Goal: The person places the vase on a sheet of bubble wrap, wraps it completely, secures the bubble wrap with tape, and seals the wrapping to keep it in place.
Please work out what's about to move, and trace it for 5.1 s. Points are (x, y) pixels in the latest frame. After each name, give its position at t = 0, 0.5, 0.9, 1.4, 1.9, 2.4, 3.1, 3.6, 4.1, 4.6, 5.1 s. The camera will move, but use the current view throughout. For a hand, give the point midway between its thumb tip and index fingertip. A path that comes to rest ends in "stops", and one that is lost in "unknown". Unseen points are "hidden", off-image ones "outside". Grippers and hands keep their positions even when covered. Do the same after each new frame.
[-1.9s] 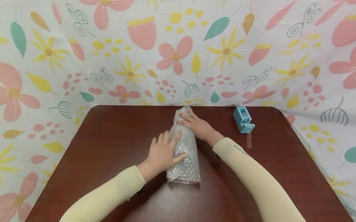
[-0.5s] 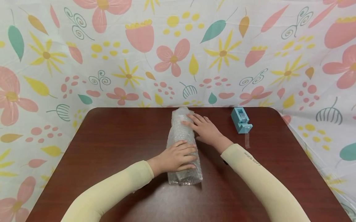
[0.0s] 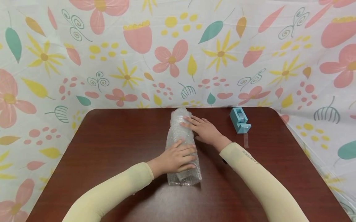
strip of clear tape: (246, 141) (246, 141) (246, 141) (246, 141) (246, 141) (246, 139) (247, 139) (245, 138) (242, 136) (247, 132) (251, 124)
right hand: (194, 129) (204, 129) (218, 137) (233, 137) (259, 129) (259, 128) (252, 131) (250, 131) (248, 134) (253, 132) (258, 126)

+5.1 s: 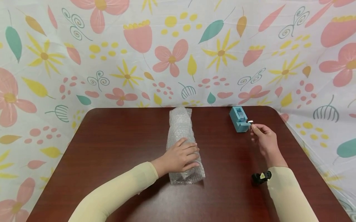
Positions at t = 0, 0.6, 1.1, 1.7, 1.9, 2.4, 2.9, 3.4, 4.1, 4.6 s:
strip of clear tape: (251, 123) (242, 120) (230, 113) (214, 111) (208, 111) (198, 114) (189, 122) (183, 127) (181, 129) (180, 129)
right hand: (258, 125) (249, 119) (238, 115) (222, 112) (217, 112) (207, 115) (198, 122) (191, 128) (188, 129) (186, 130)

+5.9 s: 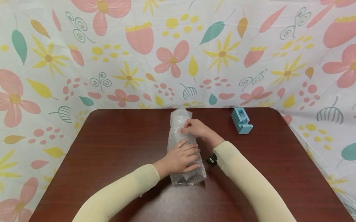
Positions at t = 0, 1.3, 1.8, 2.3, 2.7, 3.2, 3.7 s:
strip of clear tape: (181, 131) (185, 132) stops
right hand: (188, 131) (194, 134) (196, 134) (197, 136) (198, 137) (199, 142) (197, 139)

